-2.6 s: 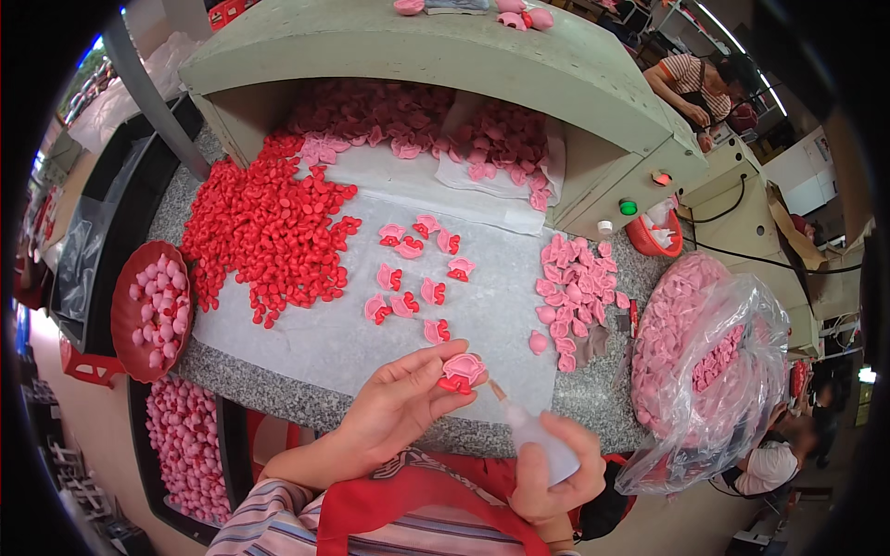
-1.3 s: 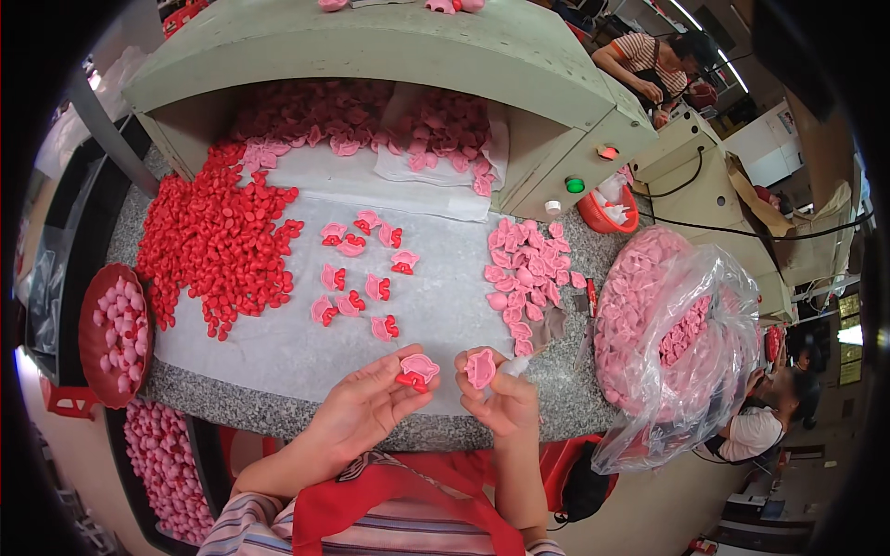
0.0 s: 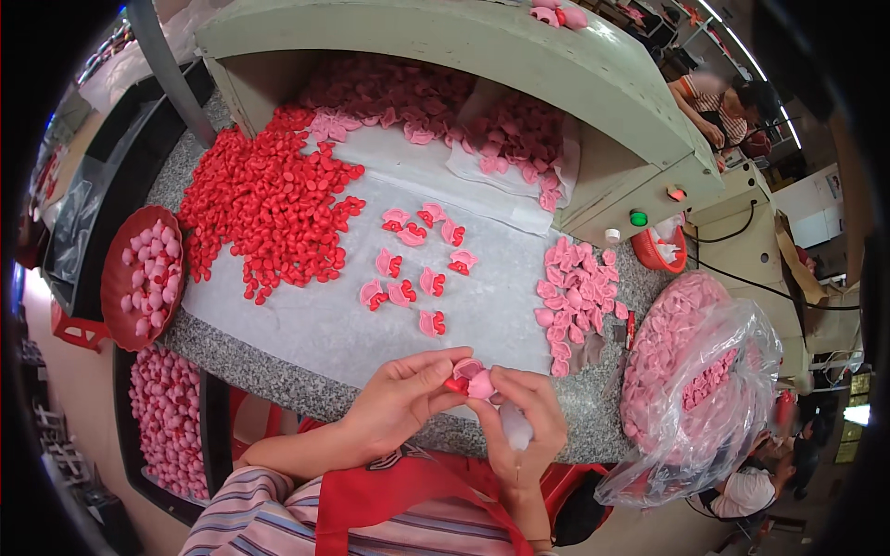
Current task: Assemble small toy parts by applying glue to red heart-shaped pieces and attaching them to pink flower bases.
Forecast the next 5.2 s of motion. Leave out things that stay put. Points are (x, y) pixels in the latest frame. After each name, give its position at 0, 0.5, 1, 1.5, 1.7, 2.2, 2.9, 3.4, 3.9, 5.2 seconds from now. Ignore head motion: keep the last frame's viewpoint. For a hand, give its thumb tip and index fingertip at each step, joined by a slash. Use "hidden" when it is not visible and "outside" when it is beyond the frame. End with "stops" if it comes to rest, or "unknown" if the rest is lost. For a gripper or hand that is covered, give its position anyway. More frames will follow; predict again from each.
pink toy body half with red feet: (463, 375) (465, 389) (470, 398) (471, 408) (469, 416) (474, 408) (477, 373) (468, 375) (475, 396) (476, 421)
plain pink toy shell half: (481, 385) (475, 393) (477, 397) (471, 407) (468, 414) (473, 406) (466, 370) (456, 372) (469, 391) (472, 423)
translucent glue squeeze bottle: (515, 424) (512, 434) (509, 450) (515, 449) (519, 446) (526, 424) (515, 414) (500, 418) (520, 396) (504, 440)
left hand: (442, 361)/(466, 351) (450, 377)/(473, 363) (456, 394)/(476, 373) (459, 421)/(477, 384) (456, 422)/(477, 391) (459, 435)/(475, 383) (459, 373)/(482, 344) (456, 384)/(473, 357) (455, 374)/(485, 366) (478, 422)/(491, 406)
right hand: (476, 400)/(496, 374) (469, 407)/(491, 384) (470, 411)/(489, 397) (468, 419)/(493, 399) (463, 433)/(491, 400) (473, 425)/(491, 393) (461, 397)/(505, 373) (462, 392)/(488, 374) (485, 395)/(488, 358) (445, 446)/(469, 381)

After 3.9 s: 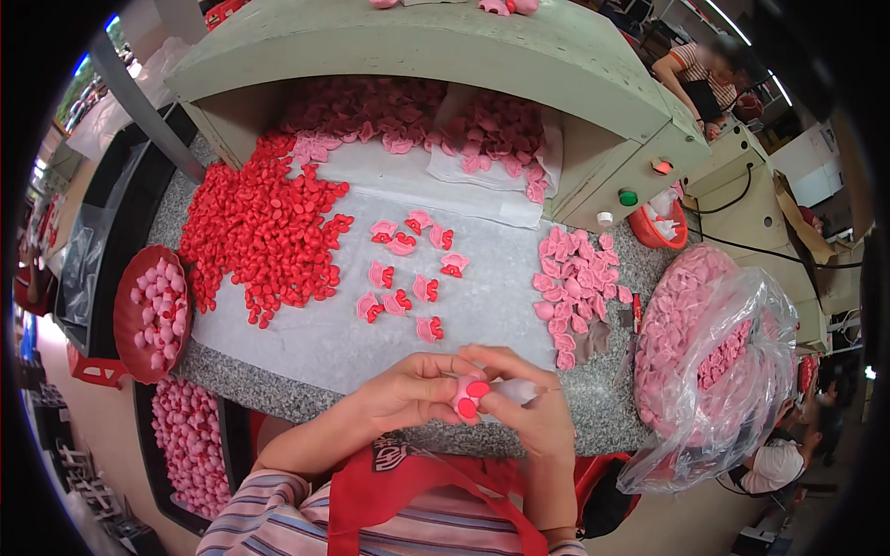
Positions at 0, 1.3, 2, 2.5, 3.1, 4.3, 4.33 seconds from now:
pink toy body half with red feet: (470, 398) (471, 423) (467, 411) (456, 421) (452, 426) (449, 386) (450, 383)
plain pink toy shell half: (464, 393) (468, 426) (463, 415) (456, 410) (458, 418) (445, 388) (447, 386)
translucent glue squeeze bottle: (515, 393) (501, 450) (522, 440) (518, 414) (511, 421) (523, 339) (521, 342)
left hand: (447, 377)/(478, 367) (474, 423)/(485, 406) (459, 429)/(482, 388) (444, 422)/(469, 389) (439, 431)/(461, 397) (442, 393)/(457, 354) (442, 392)/(456, 353)
right hand: (480, 395)/(478, 359) (441, 450)/(459, 384) (494, 416)/(482, 354) (470, 419)/(451, 387) (465, 429)/(446, 400) (494, 331)/(522, 312) (491, 336)/(520, 314)

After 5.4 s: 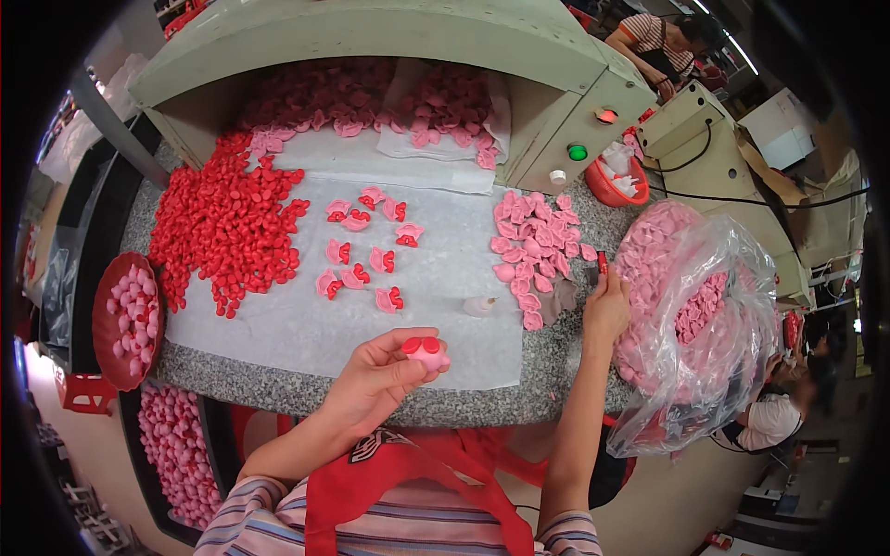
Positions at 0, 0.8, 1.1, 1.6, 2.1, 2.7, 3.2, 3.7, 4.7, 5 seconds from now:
pink toy body half with red feet: (426, 350) (455, 335) (465, 363) (467, 387) (457, 408) (457, 391) (459, 392) (444, 394) (484, 384) (485, 387)
plain pink toy shell half: (430, 359) (461, 341) (465, 362) (467, 379) (455, 403) (457, 385) (459, 387) (448, 387) (479, 384) (477, 386)
grey-brown cloth rag: (559, 299) (553, 309) (524, 324) (523, 313) stops
left hand: (418, 363)/(430, 332) (449, 344)/(461, 318) (465, 387)/(470, 340) (459, 398)/(468, 353) (435, 403)/(460, 379) (436, 389)/(460, 363) (445, 389)/(462, 365) (434, 393)/(450, 371) (454, 397)/(485, 365) (449, 393)/(475, 372)
right hand: (601, 276)/(611, 268) (575, 319)/(581, 315) (549, 339)/(559, 319) (470, 394)/(467, 337) (452, 411)/(449, 348) (452, 393)/(450, 335) (454, 399)/(454, 352) (426, 417)/(439, 351) (479, 392)/(477, 351) (491, 398)/(479, 370)

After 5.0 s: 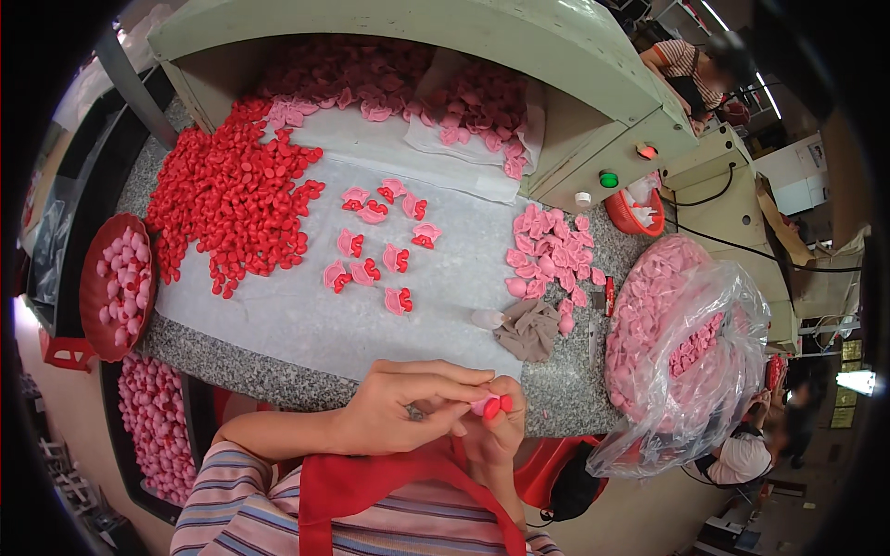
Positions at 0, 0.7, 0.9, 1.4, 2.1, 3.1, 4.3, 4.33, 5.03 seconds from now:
pink toy body half with red feet: (492, 404) (489, 395) (491, 396) (490, 398) (474, 399) (457, 395) (438, 407) (437, 408) (423, 427)
plain pink toy shell half: (484, 403) (479, 392) (482, 392) (482, 392) (467, 393) (457, 389) (437, 408) (436, 409) (421, 423)
left hand: (456, 407)/(486, 391) (456, 399)/(476, 390) (462, 400)/(479, 393) (461, 398)/(471, 388) (452, 410)/(458, 378) (450, 404)/(459, 377) (431, 427)/(446, 391) (429, 427)/(445, 391) (425, 445)/(436, 415)
right hand: (496, 415)/(486, 385) (493, 400)/(485, 376) (495, 401)/(487, 377) (491, 406)/(487, 384) (461, 411)/(473, 384) (460, 399)/(465, 340) (393, 448)/(444, 339) (393, 449)/(445, 338) (370, 461)/(396, 354)

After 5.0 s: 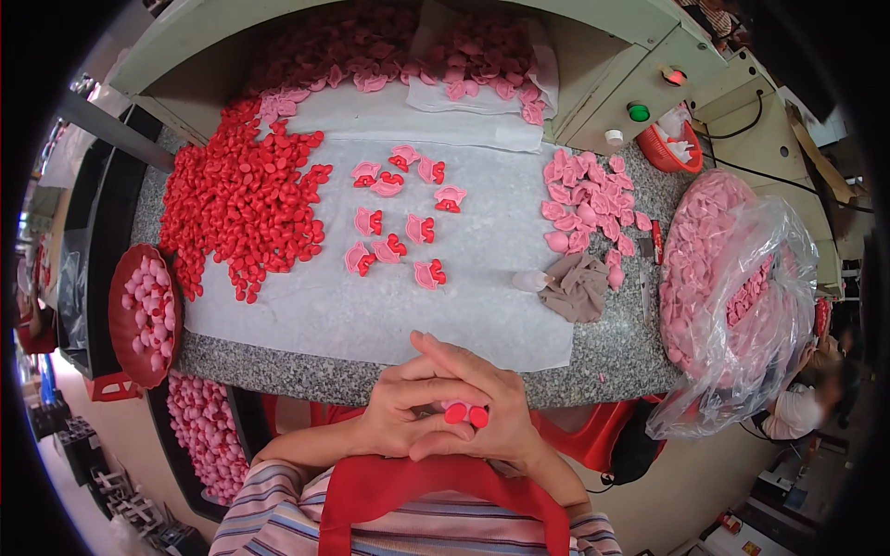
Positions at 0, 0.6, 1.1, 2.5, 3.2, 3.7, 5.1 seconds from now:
pink toy body half with red feet: (466, 414) (466, 425) (462, 428) (467, 399) (470, 403) (479, 378) (441, 370)
plain pink toy shell half: (463, 410) (466, 423) (462, 425) (466, 399) (469, 407) (470, 377) (433, 374)
left hand: (471, 433)/(479, 400) (464, 433)/(475, 412) (464, 437)/(473, 408) (470, 415)/(482, 385) (467, 409)/(484, 386) (473, 382)/(491, 360) (429, 383)/(449, 328)
right hand: (413, 456)/(427, 339) (408, 439)/(425, 368) (402, 443)/(422, 366) (410, 439)/(437, 318) (414, 440)/(436, 329) (453, 408)/(466, 314) (468, 381)/(456, 317)

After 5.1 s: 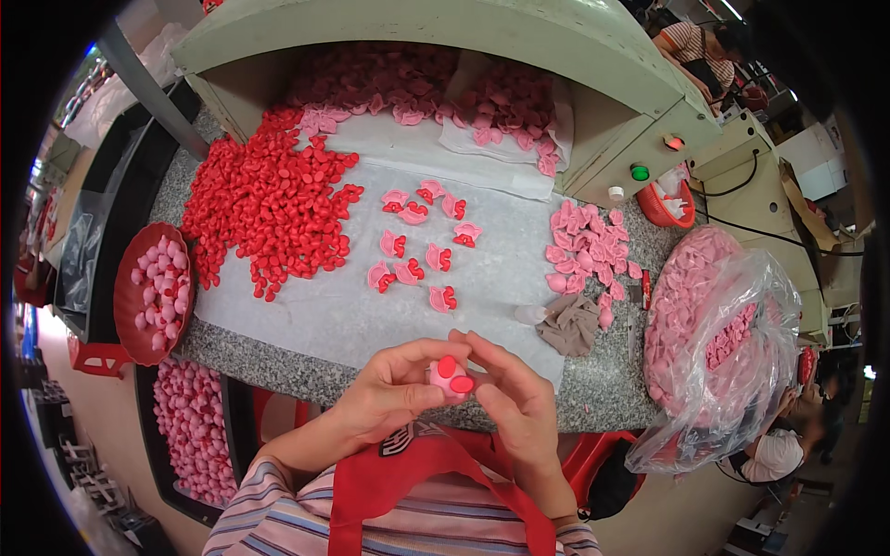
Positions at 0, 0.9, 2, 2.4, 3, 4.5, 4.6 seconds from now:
pink toy body half with red feet: (452, 377) (445, 448) (435, 470) (438, 465) (446, 436) (446, 413) (446, 412)
plain pink toy shell half: (445, 379) (442, 443) (432, 466) (433, 459) (441, 432) (444, 412) (444, 411)
left hand: (442, 386)/(463, 341) (433, 441)/(457, 431) (428, 463)/(445, 456) (428, 464)/(449, 445) (432, 437)/(457, 414) (447, 428)/(456, 404) (446, 429)/(456, 403)
right hand: (474, 389)/(470, 332) (449, 453)/(427, 407) (440, 474)/(415, 442) (443, 465)/(413, 433) (451, 440)/(417, 415) (399, 430)/(411, 375) (399, 428)/(411, 376)

